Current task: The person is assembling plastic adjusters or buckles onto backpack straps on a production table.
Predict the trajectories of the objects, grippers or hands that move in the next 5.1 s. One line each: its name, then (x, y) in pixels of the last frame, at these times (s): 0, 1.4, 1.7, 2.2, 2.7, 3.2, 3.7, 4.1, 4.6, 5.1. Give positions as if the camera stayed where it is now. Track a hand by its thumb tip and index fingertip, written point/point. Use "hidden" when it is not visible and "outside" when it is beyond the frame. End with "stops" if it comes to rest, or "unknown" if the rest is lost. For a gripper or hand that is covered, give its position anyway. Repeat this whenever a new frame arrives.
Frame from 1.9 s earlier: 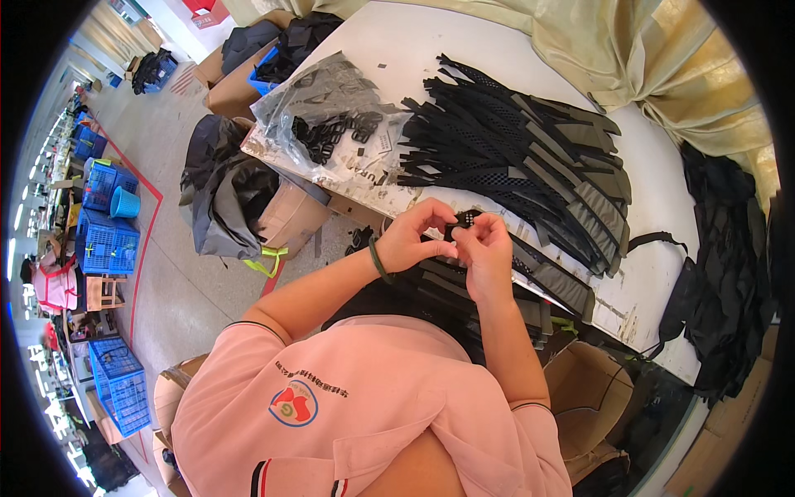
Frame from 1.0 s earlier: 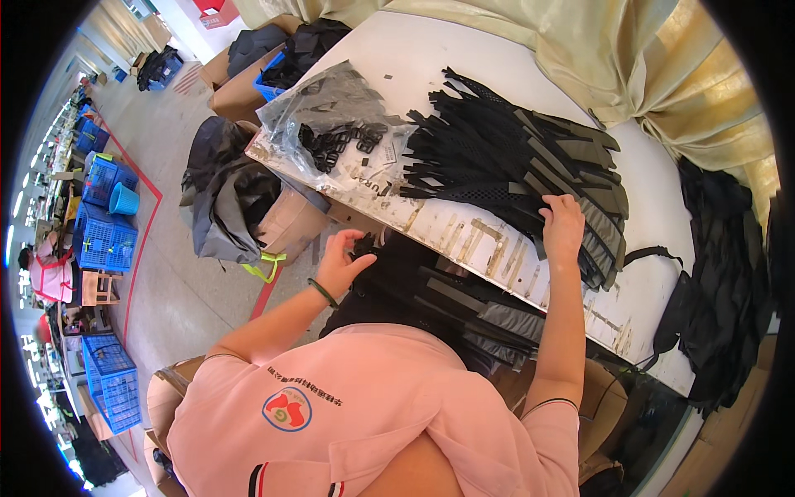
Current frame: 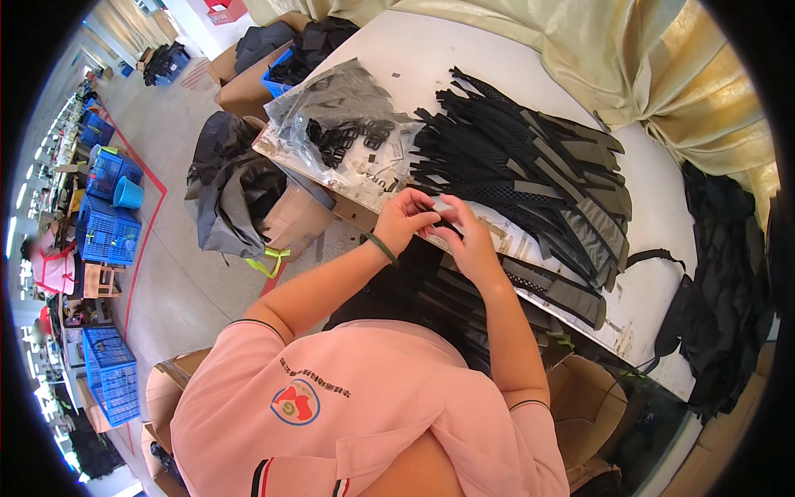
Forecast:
black and gray mesh backpack strap: (512, 271) (526, 283) (524, 282) (526, 284) (522, 280) (529, 270) (533, 267) (539, 274) (479, 287) (479, 287)
black and gray mesh backpack strap: hidden hidden hidden hidden hidden hidden hidden hidden (541, 194) (523, 244)
black plastic buckle: hidden (406, 177) (434, 219) (443, 231) (445, 228) (454, 226) (464, 236) (466, 255) (370, 245) hidden
left hand: (433, 212)/(431, 205) (404, 182)/(410, 179) (426, 212)/(441, 217) (437, 217)/(445, 225) (438, 216)/(444, 223) (453, 214)/(449, 216) (460, 240)/(460, 235) (457, 260)/(466, 247) (378, 262)/(377, 244) (456, 185)/(472, 194)
right hand: (443, 226)/(447, 203) (455, 229)/(450, 226) (455, 234)/(448, 234) (453, 243)/(447, 240) (454, 242)/(455, 235) (458, 239)/(463, 229) (460, 244)/(478, 238) (472, 238)/(470, 238) (571, 198)/(580, 187) (539, 262)/(532, 249)

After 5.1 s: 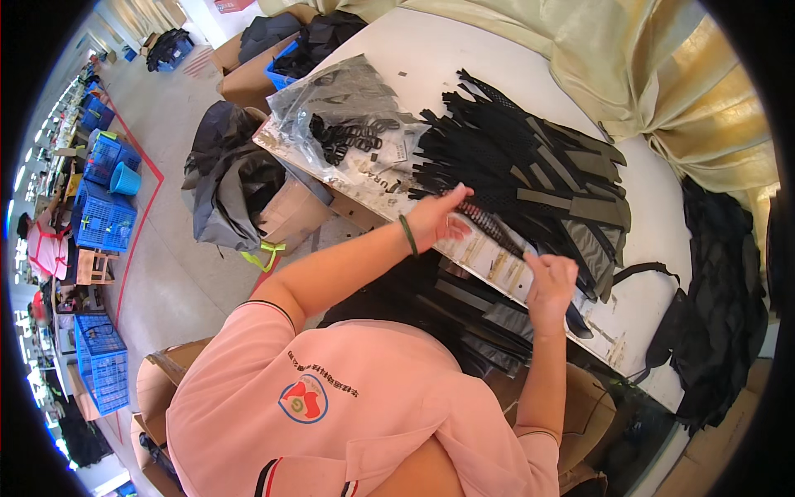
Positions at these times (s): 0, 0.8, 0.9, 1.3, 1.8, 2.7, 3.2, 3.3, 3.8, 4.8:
black and gray mesh backpack strap: (524, 252) (513, 279) (514, 280) (517, 277) (517, 275) (522, 293) stops
black plastic buckle: hidden hidden hidden hidden (375, 126) (445, 224) (455, 222) (455, 222) (451, 228) (455, 230)
left hand: (461, 189)/(476, 199) (436, 212)/(438, 212) (401, 162)/(404, 163) (376, 150)/(376, 140) (377, 150)/(374, 144) (442, 219)/(445, 212) (445, 232)/(447, 219) (444, 232)/(447, 219) (440, 234)/(442, 225) (442, 233)/(444, 226)
right hand: (540, 271)/(533, 258) (444, 233)/(445, 221) (450, 235)/(448, 226) (446, 236)/(445, 231) (441, 238)/(442, 232) (453, 233)/(447, 236) (466, 230)/(459, 233) (467, 230)/(460, 233) (455, 238)/(451, 242) (458, 240)/(456, 243)

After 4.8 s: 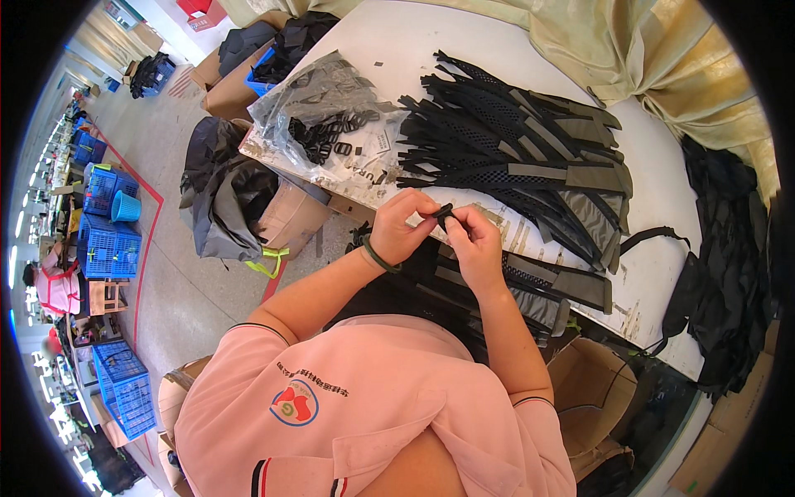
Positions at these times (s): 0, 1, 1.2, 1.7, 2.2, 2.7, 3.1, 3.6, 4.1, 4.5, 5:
black and gray mesh backpack strap: (519, 267) (518, 274) (518, 274) (519, 271) (522, 261) (524, 258) (524, 258) (531, 264) (466, 277) stops
black and gray mesh backpack strap: (528, 171) (528, 171) (528, 171) (528, 171) (528, 171) (528, 171) (528, 171) (528, 171) (528, 171) (533, 173) (515, 231)
black plastic buckle: (443, 214) (445, 213) (444, 211) (439, 210) (442, 215) (451, 222) (449, 232) (456, 247) (378, 248) hidden hidden
left hand: (432, 218)/(432, 211) (433, 220)/(433, 213) (433, 218)/(433, 211) (430, 208)/(430, 201) (441, 204)/(435, 205) (444, 225)/(445, 218) (451, 249)/(455, 225) (446, 255)/(454, 242) (386, 257)/(385, 249) (404, 238)/(402, 233) (423, 196)/(425, 190)
right hand: (448, 224)/(447, 227) (449, 223)/(449, 217) (452, 220)/(458, 200) (444, 226)/(444, 218) (446, 229)/(454, 220) (450, 229)/(466, 222) (457, 225)/(471, 224) (460, 227)/(454, 232) (478, 281)/(483, 285) (524, 176)/(522, 162) (513, 230)/(520, 222)

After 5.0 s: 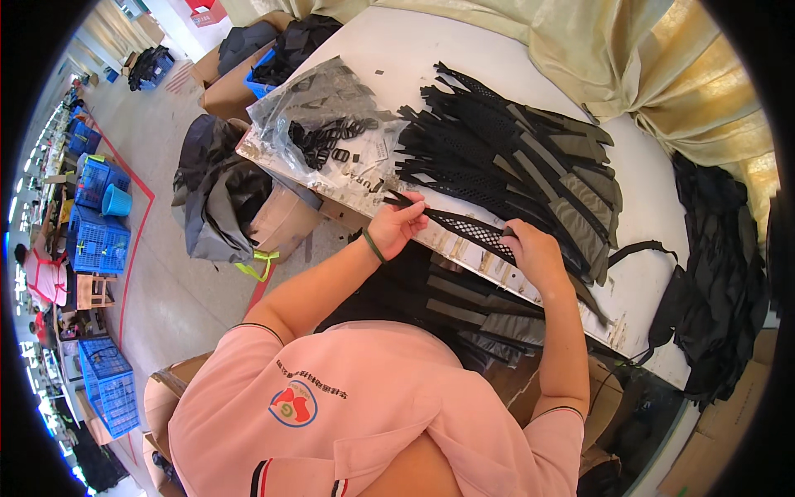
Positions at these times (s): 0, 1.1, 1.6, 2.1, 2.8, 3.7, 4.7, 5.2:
black and gray mesh backpack strap: (509, 244) (512, 266) (514, 280) (518, 286) (519, 282) (524, 272) (460, 295) (460, 295)
black plastic buckle: (340, 155) (341, 153) (417, 223) (428, 234) (436, 222) (446, 239) hidden hidden
left hand: (419, 205)/(421, 200) (344, 159)/(343, 146) (411, 221)/(421, 211) (423, 226)/(437, 219) (426, 218)/(431, 217) (442, 252)/(447, 237) (381, 264)/(377, 259) (439, 215)/(448, 219)
right hand: (506, 242)/(513, 234) (423, 224)/(422, 217) (438, 226)/(433, 228) (437, 242)/(432, 243) (441, 239)/(440, 228) (449, 234)/(462, 230) (533, 198)/(540, 188) (537, 222)/(532, 210)

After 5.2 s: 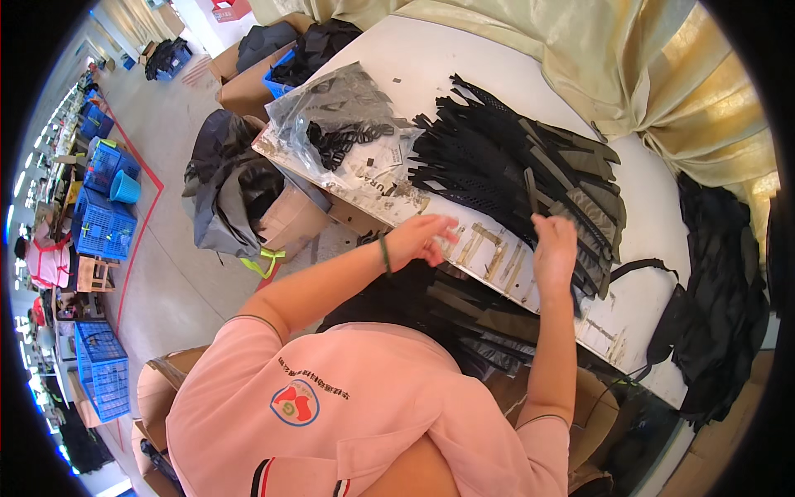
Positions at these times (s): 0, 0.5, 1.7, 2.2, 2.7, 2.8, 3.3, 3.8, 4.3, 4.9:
black and gray mesh backpack strap: (535, 207) (523, 266) (515, 279) (519, 287) (519, 287) (519, 286) (520, 282) stops
black plastic buckle: hidden hidden (368, 146) (439, 223) (442, 228) (441, 228) (440, 232) (445, 237) (444, 236) (451, 235)
left hand: (448, 222)/(457, 227) (435, 191)/(438, 190) (370, 153)/(368, 146) (430, 213)/(437, 220) (436, 214)/(443, 220) (437, 215)/(442, 222) (437, 220)/(439, 227) (441, 224)/(442, 233) (440, 223)/(442, 231) (454, 221)/(449, 223)
right hand: (543, 235)/(539, 222) (541, 286)/(536, 274) (445, 228)/(444, 227) (454, 234)/(448, 231) (451, 239)/(446, 237) (451, 241)/(448, 236) (453, 243)/(452, 238) stops

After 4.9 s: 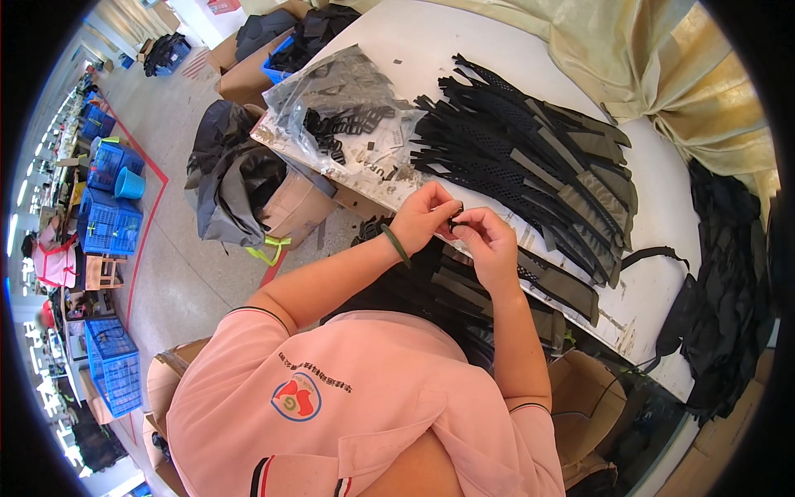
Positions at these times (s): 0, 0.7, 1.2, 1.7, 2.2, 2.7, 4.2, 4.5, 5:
black and gray mesh backpack strap: (532, 268) (536, 264) (539, 266) (538, 265) (536, 262) (535, 265) (524, 282) (536, 281) (519, 291)
black plastic buckle: (455, 219) (467, 223) (459, 229) (458, 228) (466, 222) (462, 222) (467, 253) (462, 238) (444, 236)
left hand: (458, 204)/(452, 207) (461, 233)/(465, 220) (455, 236)/(462, 229) (452, 243)/(452, 227) (457, 233)/(454, 215) (456, 229)/(452, 212) (455, 272)/(456, 260) (463, 259)/(462, 224) (437, 246)/(443, 232)
right hand: (457, 232)/(461, 222) (469, 228)/(485, 227) (477, 222)/(470, 215) (468, 229)/(463, 221) (455, 234)/(471, 212) (452, 243)/(468, 215) (489, 226)/(494, 222) (481, 227)/(484, 225) (486, 226)/(483, 230)

